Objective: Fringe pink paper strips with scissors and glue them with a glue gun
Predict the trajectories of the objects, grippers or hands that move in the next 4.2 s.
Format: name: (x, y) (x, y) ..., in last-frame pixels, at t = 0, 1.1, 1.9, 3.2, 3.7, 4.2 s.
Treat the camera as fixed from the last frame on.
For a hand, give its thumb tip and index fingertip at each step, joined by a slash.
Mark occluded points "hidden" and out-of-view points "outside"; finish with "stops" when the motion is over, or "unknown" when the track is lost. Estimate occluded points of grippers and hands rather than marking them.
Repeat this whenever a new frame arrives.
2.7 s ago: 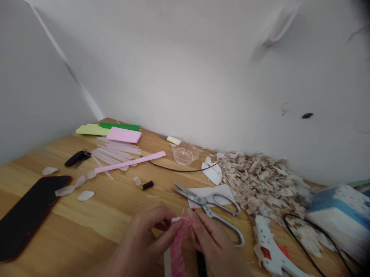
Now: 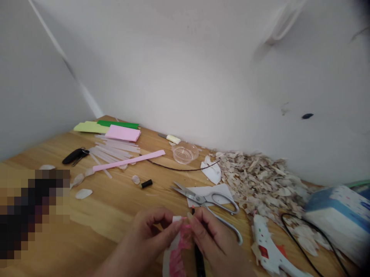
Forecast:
right hand: (190, 216)/(192, 235) (188, 216)/(192, 242) (188, 215)/(191, 245) stops

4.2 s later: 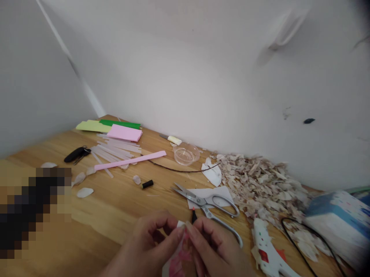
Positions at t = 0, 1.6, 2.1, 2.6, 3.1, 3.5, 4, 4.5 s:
left hand: (186, 227)/(182, 244) (184, 224)/(177, 245) (186, 225)/(179, 244) (187, 223)/(177, 244) (186, 222)/(179, 244) (185, 221)/(176, 243) (185, 221)/(178, 241) (176, 205)/(172, 219)

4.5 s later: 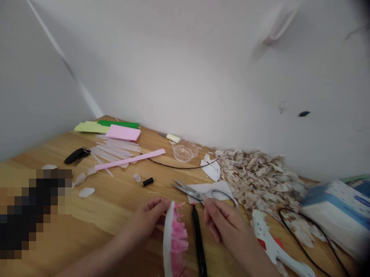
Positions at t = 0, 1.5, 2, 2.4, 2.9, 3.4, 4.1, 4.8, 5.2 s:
pink and white fringed paper strip: (175, 242) (166, 237) (167, 234) stops
black marker with pink tip: (198, 242) (218, 244) (211, 236) (210, 235) (211, 235) (214, 234) (214, 235) (210, 234) (217, 232)
left hand: (176, 199)/(173, 213) (169, 200)/(164, 188) (169, 200)/(166, 191) (170, 201)/(166, 192) (170, 204)/(166, 193) (171, 205)/(166, 192) (172, 206)/(166, 192) (170, 204)/(166, 192) (168, 203)/(165, 192)
right hand: (202, 198)/(204, 224) (200, 224)/(204, 229) (189, 223)/(190, 222) (189, 220)/(191, 220) (189, 221)/(190, 220) (192, 218)/(195, 217) (191, 220)/(193, 218) (190, 222)/(193, 217) (197, 217)/(200, 212)

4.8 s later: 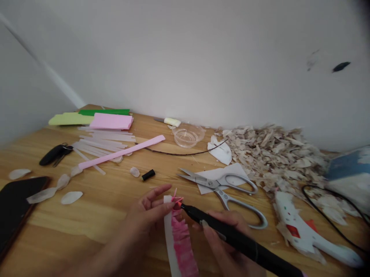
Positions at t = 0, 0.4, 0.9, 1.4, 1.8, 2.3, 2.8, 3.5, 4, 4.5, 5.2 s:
pink and white fringed paper strip: (179, 238) (179, 238) (178, 246) (180, 261) (179, 264) (177, 261) (177, 266) (182, 274) (178, 267) (181, 271) (181, 272)
black marker with pink tip: (242, 241) (249, 235) (205, 235) (195, 266) stops
left hand: (178, 201)/(171, 185) (175, 200)/(170, 185) (173, 200)/(169, 205) (181, 207)/(175, 212) (185, 215)/(178, 213) (181, 213)/(172, 210) (185, 219)/(175, 211) (197, 236)/(192, 234) (187, 221)/(184, 227) (193, 227)/(187, 233) (193, 228)/(188, 234)
right hand: (207, 222)/(212, 217) (215, 214)/(219, 209) (220, 224)/(202, 211) (198, 218)/(189, 217) (199, 217)/(198, 231) (197, 222)/(191, 233) (200, 219)/(193, 231) (192, 220)/(194, 233) (192, 219)/(191, 234) (199, 221)/(200, 241) (202, 226)/(195, 244)

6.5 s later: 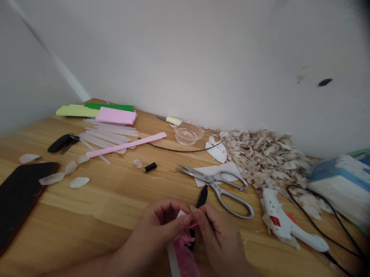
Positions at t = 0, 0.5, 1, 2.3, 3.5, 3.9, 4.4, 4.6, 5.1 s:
left hand: (195, 215)/(192, 219) (193, 210)/(189, 216) (187, 209)/(182, 203) (184, 205)/(180, 213) (185, 205)/(181, 213) (187, 205)/(182, 213) (189, 205)/(187, 218) (188, 205)/(186, 219) (186, 205)/(184, 214)
right hand: (195, 208)/(195, 231) (195, 211)/(188, 226) (193, 212)/(189, 225) (191, 213)/(187, 221) (194, 210)/(191, 221) (194, 209)/(191, 220) (193, 208)/(189, 217) (193, 208)/(190, 217) (193, 210)/(187, 214)

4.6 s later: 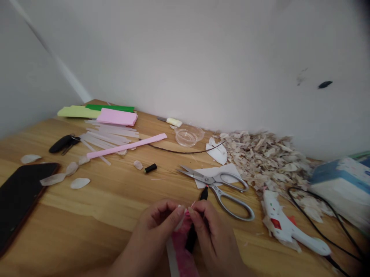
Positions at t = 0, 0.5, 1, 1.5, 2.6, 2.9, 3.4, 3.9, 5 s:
pink and white fringed paper strip: (179, 244) (178, 244) (178, 244) (179, 244) (180, 244) (180, 243) (180, 244) (180, 242) (179, 236)
left hand: (188, 207)/(187, 221) (186, 207)/(184, 216) (184, 207)/(183, 215) (184, 207)/(182, 217) (184, 211)/(184, 220) (184, 210)/(184, 218) (184, 210)/(184, 219) (183, 209)/(181, 217) (182, 202)/(179, 209)
right hand: (194, 210)/(190, 219) (193, 212)/(187, 216) (195, 214)/(188, 217) (194, 213)/(190, 225) (193, 216)/(189, 224) (194, 214)/(187, 221) (193, 215)/(189, 225) (201, 207)/(192, 213) (200, 204)/(193, 214)

